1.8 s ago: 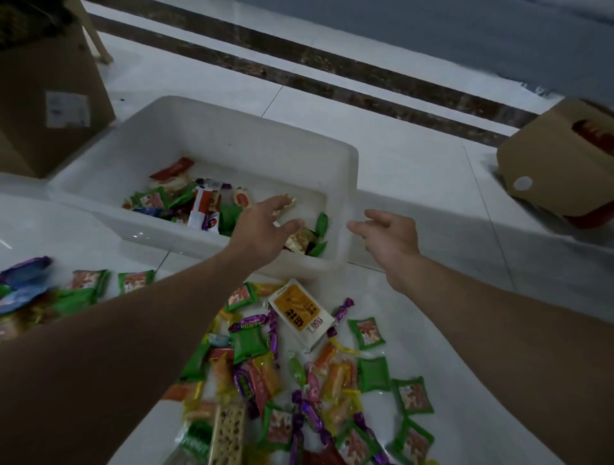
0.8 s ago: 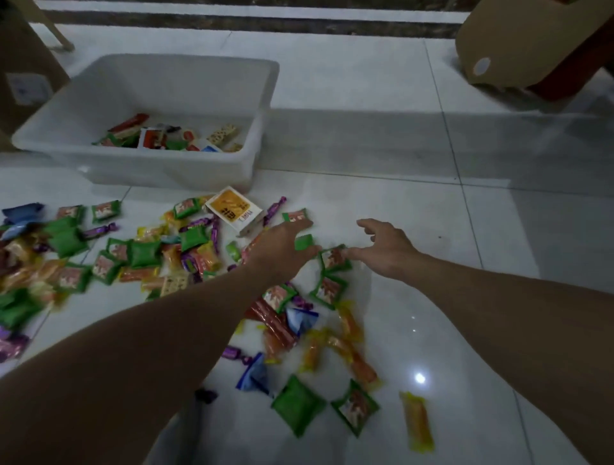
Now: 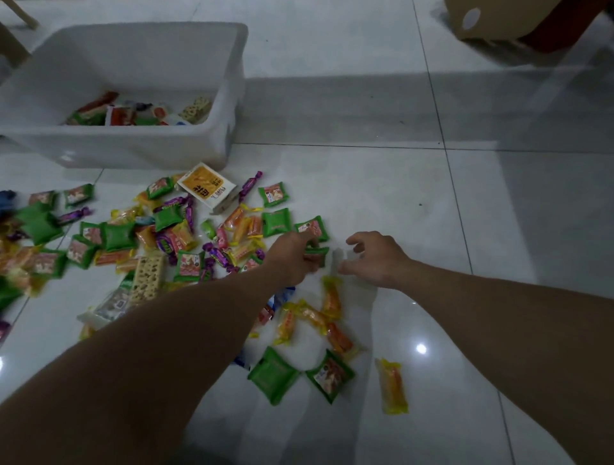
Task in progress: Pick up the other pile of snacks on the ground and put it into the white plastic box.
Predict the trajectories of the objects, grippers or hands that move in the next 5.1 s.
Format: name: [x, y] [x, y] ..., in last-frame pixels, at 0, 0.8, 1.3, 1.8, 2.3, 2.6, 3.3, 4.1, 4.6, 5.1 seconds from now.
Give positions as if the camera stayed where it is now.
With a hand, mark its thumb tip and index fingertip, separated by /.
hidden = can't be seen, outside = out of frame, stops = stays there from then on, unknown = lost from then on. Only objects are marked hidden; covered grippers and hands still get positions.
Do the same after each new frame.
green snack packet with picture: [316, 256] [288, 249] [304, 238] [300, 184] [233, 110] [174, 76] hidden hidden hidden hidden
yellow wrapped candy: [331, 297] [335, 283] [346, 259] [349, 203] [280, 103] [212, 67] hidden hidden hidden hidden
left hand: [312, 269]/[314, 249] [292, 256]/[290, 229] [310, 247]/[306, 223] [300, 187]/[303, 170] [232, 113]/[237, 98] [180, 82]/[176, 69] [172, 92]/[168, 78] [256, 132]/[249, 113] [305, 221]/[288, 201] [332, 274]/[331, 245]
right hand: [333, 269]/[345, 240] [330, 286]/[329, 258] [341, 261]/[341, 249] [339, 201]/[349, 188] [269, 102]/[275, 81] [204, 62]/[206, 46] [184, 62]/[203, 43] [293, 136]/[326, 115] [318, 213]/[346, 191] [355, 323]/[384, 289]

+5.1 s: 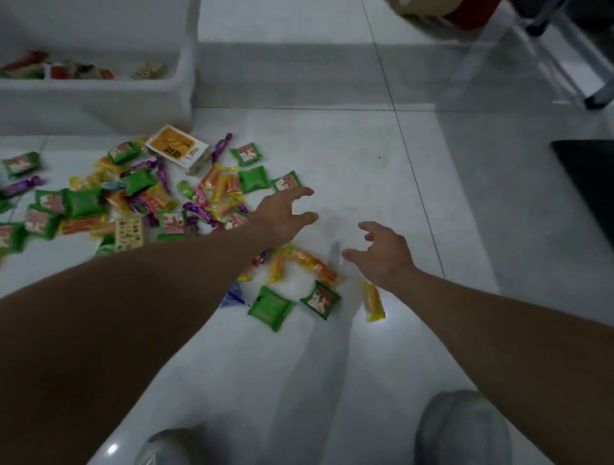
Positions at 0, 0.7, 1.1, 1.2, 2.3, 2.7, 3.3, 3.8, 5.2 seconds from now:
yellow wrapped candy: [372, 301] [369, 284] [367, 269] [369, 266] [287, 169] [191, 71] [146, 14] hidden hidden
yellow wrapped candy: [301, 257] [301, 257] [320, 268] [326, 266] [246, 151] [161, 66] hidden hidden hidden
left hand: [316, 213]/[311, 190] [308, 272]/[331, 238] [325, 275]/[337, 258] [330, 269]/[336, 259] [255, 156]/[252, 147] [168, 66]/[156, 55] [107, 25]/[95, 22] [96, 42]/[86, 35] [316, 206]/[311, 182]
right hand: [340, 250]/[360, 222] [378, 292]/[375, 270] [367, 276]/[368, 255] [368, 271]/[369, 254] [282, 172]/[289, 153] [190, 79]/[193, 54] [144, 19]/[148, 1] [147, 26]/[158, 3] [335, 271]/[344, 248]

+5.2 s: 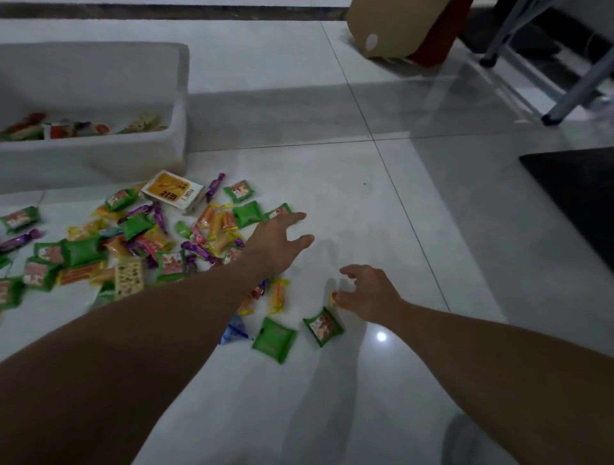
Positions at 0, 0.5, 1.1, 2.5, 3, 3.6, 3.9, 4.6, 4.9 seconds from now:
orange wrapped candy: [335, 299] [342, 300] [361, 271] [290, 212] [90, 91] [114, 62] [135, 78] hidden hidden
green snack packet with picture: [323, 326] [323, 326] [323, 326] [262, 221] [60, 128] [71, 87] hidden hidden hidden
left hand: [311, 234]/[303, 212] [295, 261]/[293, 230] [336, 310]/[339, 264] [271, 226]/[266, 203] [89, 137]/[67, 109] [83, 91]/[76, 76] [126, 113]/[118, 104] [129, 139]/[113, 123] [174, 171]/[161, 154]
right hand: [334, 295]/[341, 272] [341, 294]/[347, 302] [353, 266]/[360, 269] [287, 213]/[295, 210] [112, 101]/[124, 98] [123, 65]/[137, 72] [137, 78]/[150, 82] [188, 135]/[209, 113] [209, 160]/[228, 136]

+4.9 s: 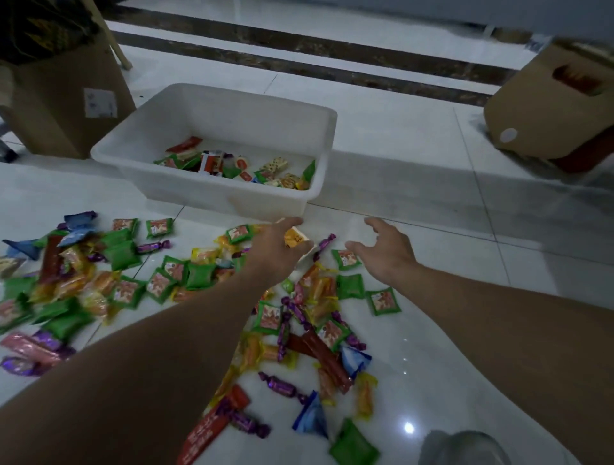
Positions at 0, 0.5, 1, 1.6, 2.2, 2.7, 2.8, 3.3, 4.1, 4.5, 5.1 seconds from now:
plain green snack packet: [350, 286] [350, 286] [357, 283] [351, 258] [295, 210] [269, 170] [275, 173] hidden hidden hidden hidden
green snack packet with picture: [383, 301] [383, 301] [380, 301] [373, 278] [332, 214] [318, 167] [317, 163] [312, 161] hidden hidden hidden
left hand: [312, 239]/[302, 217] [362, 293]/[357, 266] [362, 294]/[349, 272] [353, 267]/[346, 261] [303, 212]/[295, 208] [282, 170]/[270, 166] [276, 167]/[267, 162] [271, 159]/[262, 154] [285, 251]/[269, 226] [310, 290]/[295, 258] [320, 295]/[322, 269]
right hand: [346, 238]/[366, 215] [377, 272]/[391, 248] [376, 308]/[383, 288] [372, 275]/[379, 270] [330, 208]/[337, 204] [316, 162]/[324, 156] [315, 157]/[324, 152] [312, 156]/[320, 150] [311, 251]/[323, 224] [327, 292]/[337, 261] [353, 309]/[357, 283]

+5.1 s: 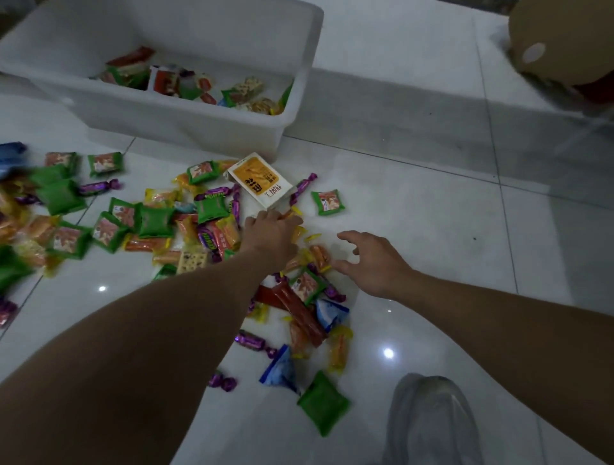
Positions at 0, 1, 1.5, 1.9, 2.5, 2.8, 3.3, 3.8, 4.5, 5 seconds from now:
yellow wrapped candy: [298, 233] [282, 217] [247, 154] [229, 75] hidden hidden hidden hidden hidden hidden
orange wrapped candy: [319, 256] [323, 225] [303, 150] [287, 56] [278, 47] hidden hidden hidden hidden hidden
green snack packet with picture: [236, 269] [236, 269] [236, 269] [236, 269] [236, 269] [236, 269] [236, 269] [232, 261] [227, 250] [237, 235]
left hand: [295, 243]/[299, 215] [283, 226]/[286, 206] [253, 162]/[253, 142] [238, 78]/[232, 64] [244, 67]/[229, 48] [226, 66]/[213, 44] [172, 158]/[147, 132] [126, 277]/[98, 252] [186, 281]/[152, 255] [200, 287]/[185, 245]
right hand: [330, 260]/[338, 231] [315, 226]/[322, 213] [297, 146]/[301, 139] [280, 52]/[290, 42] [274, 43]/[282, 37] [269, 58]/[282, 39] [224, 162]/[234, 128] [191, 268]/[188, 221] [223, 260]/[213, 237] [229, 238]/[226, 222]

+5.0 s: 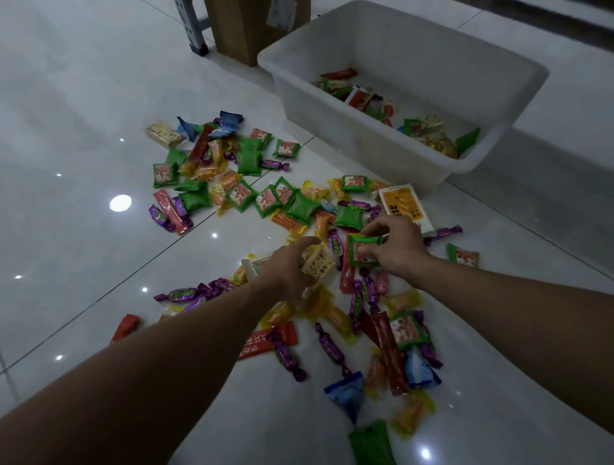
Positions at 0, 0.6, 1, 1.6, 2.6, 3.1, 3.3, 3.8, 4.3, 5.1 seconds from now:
speckled cream snack bar: [318, 265] [326, 235] [371, 189] [423, 108] [407, 127] [407, 127] [407, 127] [407, 127] [407, 127] hidden
green snack packet with picture: [365, 249] [382, 228] [435, 188] [484, 125] hidden hidden hidden hidden hidden hidden
clear snack pouch with green label: [256, 268] [256, 268] [256, 268] [256, 268] [256, 268] [256, 268] [256, 268] [256, 268] [289, 269] [305, 243]
yellow wrapped candy: hidden hidden hidden hidden [300, 240] [300, 240] [300, 240] [300, 240] [309, 232] [372, 205]
left hand: [313, 278]/[317, 237] [322, 248]/[328, 210] [376, 184]/[373, 151] [429, 105]/[420, 71] [345, 142]/[339, 118] [288, 234]/[277, 210] [281, 258]/[272, 226] [284, 280]/[279, 238] [283, 279]/[277, 242] [301, 259]/[289, 218]
right hand: [357, 249]/[361, 234] [378, 223]/[380, 209] [432, 181]/[440, 165] [488, 108]/[500, 98] [413, 117]/[422, 99] [329, 195]/[336, 175] [316, 211]/[325, 191] [286, 240]/[300, 224] [301, 235]/[306, 225] [362, 210]/[366, 187]

